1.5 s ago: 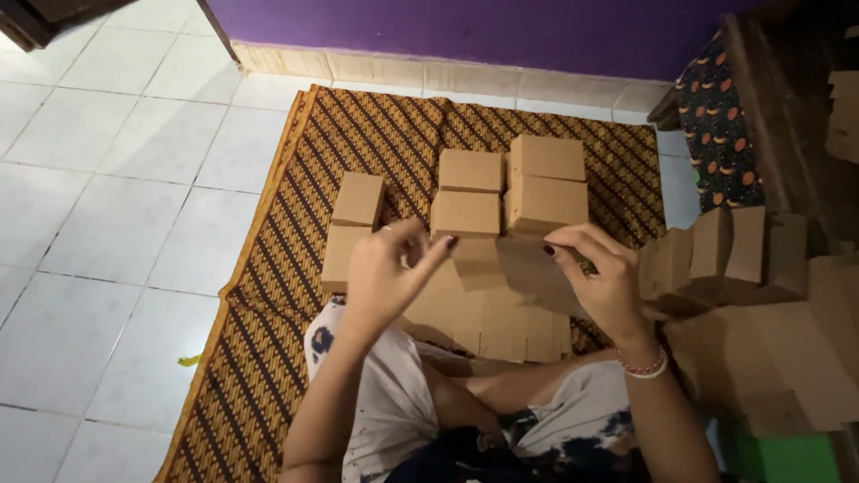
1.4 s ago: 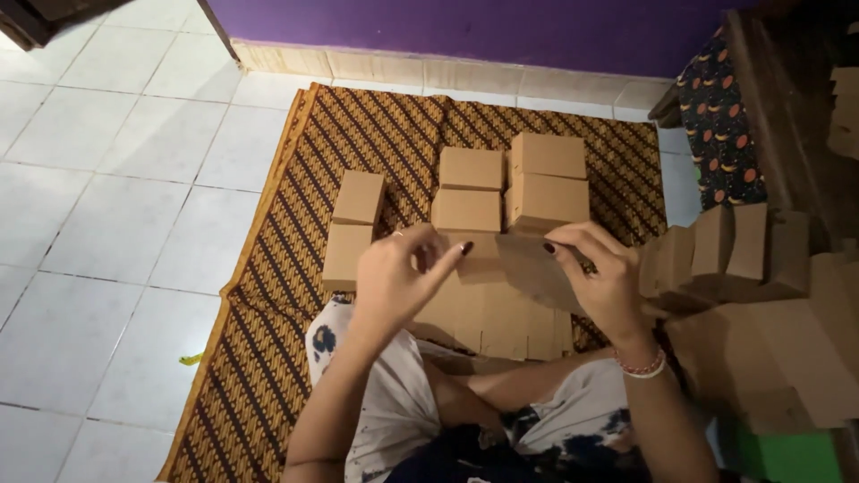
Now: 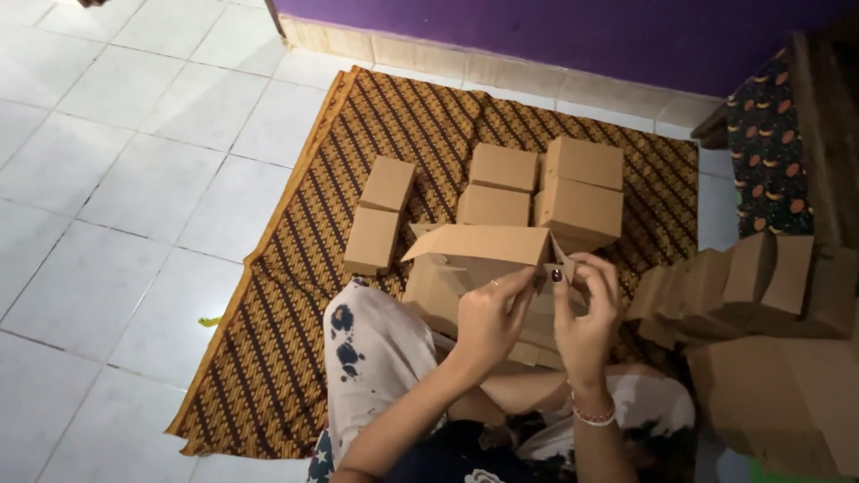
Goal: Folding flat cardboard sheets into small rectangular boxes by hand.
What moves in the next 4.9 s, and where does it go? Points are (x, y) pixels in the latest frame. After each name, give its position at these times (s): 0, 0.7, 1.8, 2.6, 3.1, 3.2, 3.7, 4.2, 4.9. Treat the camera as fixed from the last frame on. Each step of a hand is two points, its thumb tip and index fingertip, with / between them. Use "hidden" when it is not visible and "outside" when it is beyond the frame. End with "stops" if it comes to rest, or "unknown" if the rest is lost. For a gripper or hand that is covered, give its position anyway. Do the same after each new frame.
brown cardboard box blank: (494, 266) (490, 267) (508, 259) (500, 265) (500, 267) (502, 270) (530, 299) (525, 310) (513, 301)
left hand: (528, 288)/(536, 269) (535, 286)/(537, 274) (540, 286)/(545, 268) (555, 297)/(556, 274) (553, 310)/(553, 282) (548, 307)/(553, 282) (465, 288)/(481, 282) (501, 333)/(505, 311) (527, 364)/(530, 342)
right hand: (557, 271)/(562, 278) (556, 278)/(557, 283) (569, 281)/(571, 288) (559, 289)/(560, 289) (555, 299)/(559, 296) (564, 297)/(566, 297) (615, 317)/(617, 323) (590, 338)/(600, 297) (509, 331)/(509, 329)

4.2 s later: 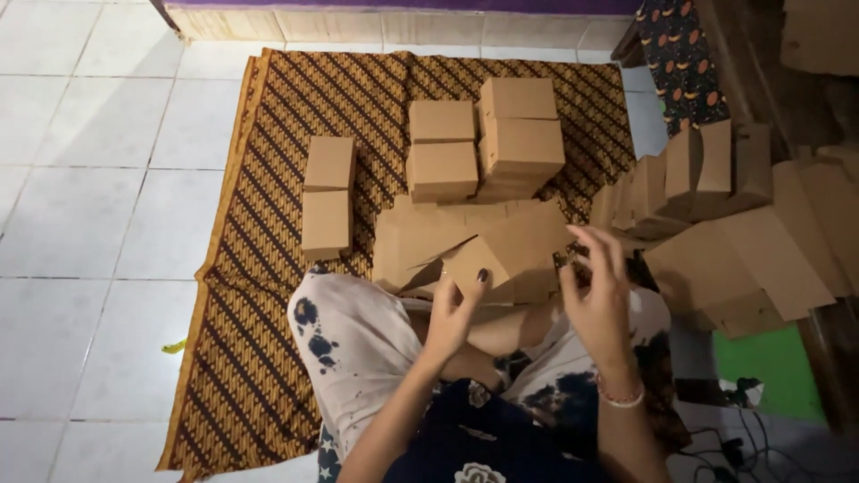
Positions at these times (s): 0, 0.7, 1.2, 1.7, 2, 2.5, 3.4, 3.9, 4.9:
brown cardboard box blank: (499, 255) (486, 248) (469, 260) (450, 240) (448, 240) (446, 236) (445, 233) stops
left hand: (481, 282)/(480, 260) (512, 306)/(510, 285) (520, 261)/(524, 260) (499, 239)/(503, 241) (498, 237)/(503, 239) (501, 237)/(503, 235) (503, 233)/(510, 236) (507, 244)/(509, 240) (509, 247)/(508, 239)
right hand: (566, 263)/(568, 221) (489, 276)/(489, 275) (526, 221)/(525, 223) (528, 228)/(526, 229) (525, 229)/(521, 230) (529, 227)/(526, 228) (526, 226)/(524, 226) (529, 229)/(527, 228) (533, 236)/(529, 234)

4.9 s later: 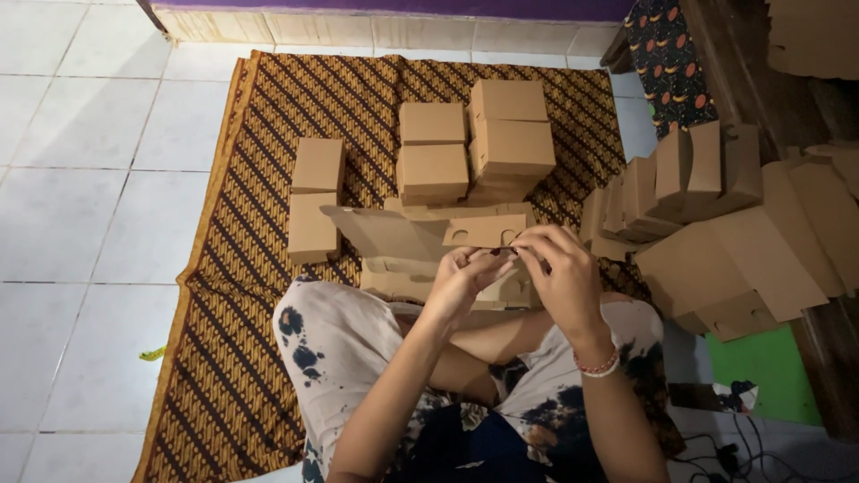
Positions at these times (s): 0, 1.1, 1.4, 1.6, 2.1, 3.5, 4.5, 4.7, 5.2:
brown cardboard box blank: (436, 241) (457, 253) (460, 249) (459, 254) (493, 294) (489, 250) (470, 271) stops
left hand: (497, 258)/(496, 250) (501, 263)/(506, 274) (503, 267)/(511, 275) (503, 272)/(504, 275) (480, 250)/(490, 253) (491, 258)/(481, 243) (499, 271)/(494, 262) (504, 260)/(497, 259) (460, 277)/(475, 257)
right hand: (520, 246)/(516, 245) (500, 275)/(479, 245) (502, 266)/(488, 253) (498, 265)/(489, 253) (520, 253)/(512, 246) (532, 233)/(532, 231) (517, 239)/(519, 239) stops

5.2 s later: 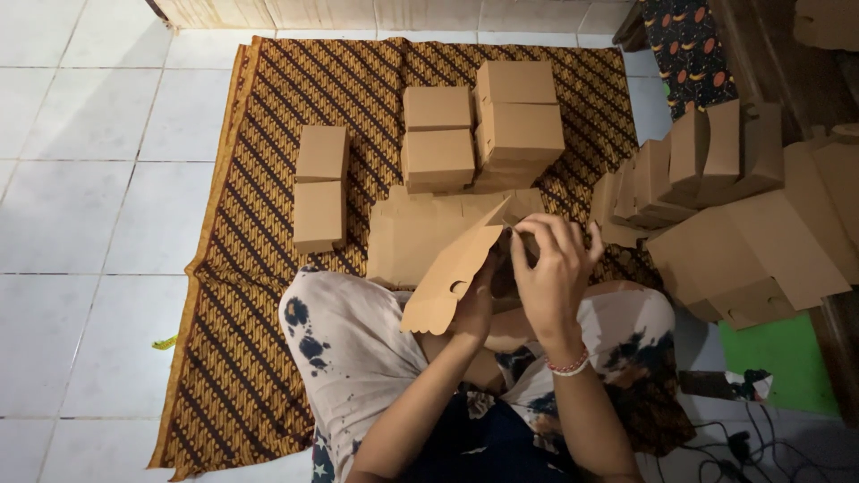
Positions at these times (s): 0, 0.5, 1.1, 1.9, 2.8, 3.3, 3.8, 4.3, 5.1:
brown cardboard box blank: (470, 262) (464, 262) (457, 262) (455, 223) (473, 246) (482, 249) (468, 251) (466, 231) (470, 237)
left hand: (463, 268)/(478, 248) (448, 264)/(464, 246) (488, 249)/(484, 246) (398, 225)/(399, 215) (393, 241)/(412, 234) (398, 256)/(421, 253) (398, 267)/(411, 258) (405, 258)/(434, 252) (441, 264)/(454, 254)
right hand: (515, 232)/(515, 232) (504, 235)/(507, 232) (500, 239)/(504, 242) (569, 241)/(566, 207) (547, 226)/(548, 198) (572, 222)/(579, 197) (561, 229)/(564, 204) (559, 230)/(566, 212) (543, 232)/(546, 216)

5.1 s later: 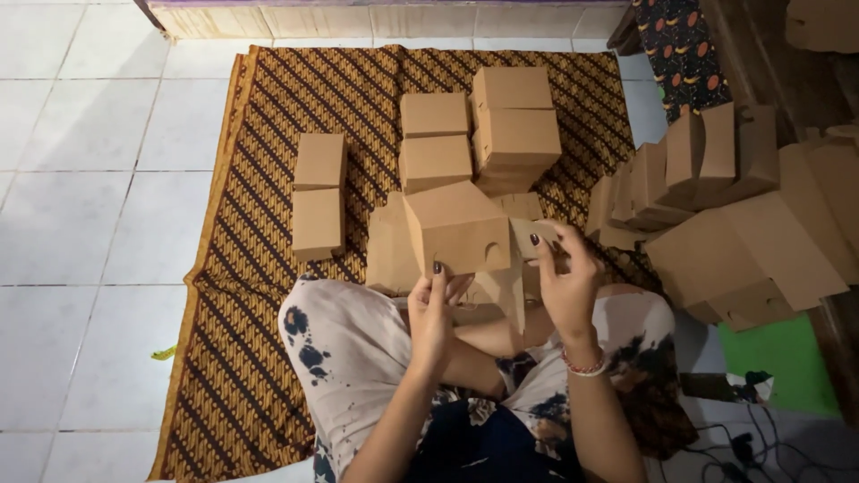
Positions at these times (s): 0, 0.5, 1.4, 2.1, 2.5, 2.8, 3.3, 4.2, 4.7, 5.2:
left hand: (438, 269)/(452, 259) (431, 270)/(449, 267) (408, 246)/(426, 236) (416, 248)/(431, 235) (427, 246)/(444, 242) (473, 263)/(441, 227) (494, 276)/(477, 247) (484, 253)/(479, 239) (483, 251)/(479, 236) (476, 256)/(473, 235)
right hand: (540, 237)/(543, 221) (532, 242)/(532, 224) (515, 247)/(492, 255) (500, 264)/(502, 257) (490, 252)/(487, 247) (491, 246)/(491, 247) (495, 246)/(495, 245) (505, 240)/(504, 242) (505, 242)/(504, 242) (498, 246)/(493, 243)

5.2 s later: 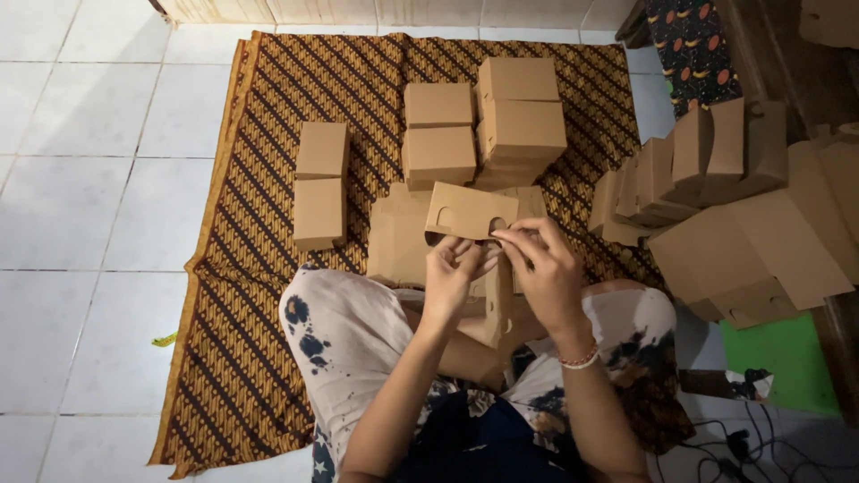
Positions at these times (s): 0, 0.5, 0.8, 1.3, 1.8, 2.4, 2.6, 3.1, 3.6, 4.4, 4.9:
brown cardboard box blank: (472, 228) (470, 228) (470, 228) (442, 217) (415, 222) (415, 229) (421, 230) (470, 239) (453, 253) (442, 263) (442, 263)
left hand: (480, 249)/(477, 228) (484, 249)/(477, 230) (483, 245)/(478, 234) (455, 231)/(459, 226) (430, 235)/(435, 231) (416, 237)/(409, 233) (423, 235)/(411, 230) (483, 253)/(489, 255) (505, 259)/(507, 267) (487, 245)/(492, 236) (484, 244)/(490, 238)
right hand: (502, 240)/(498, 236) (512, 236)/(502, 234) (511, 237)/(500, 237) (515, 245)/(502, 223) (475, 276)/(486, 267) (492, 247)/(502, 250) (493, 238)/(500, 242) (483, 219)/(499, 222) (484, 219)/(504, 224) (484, 226)/(500, 219) (486, 226)/(502, 220)

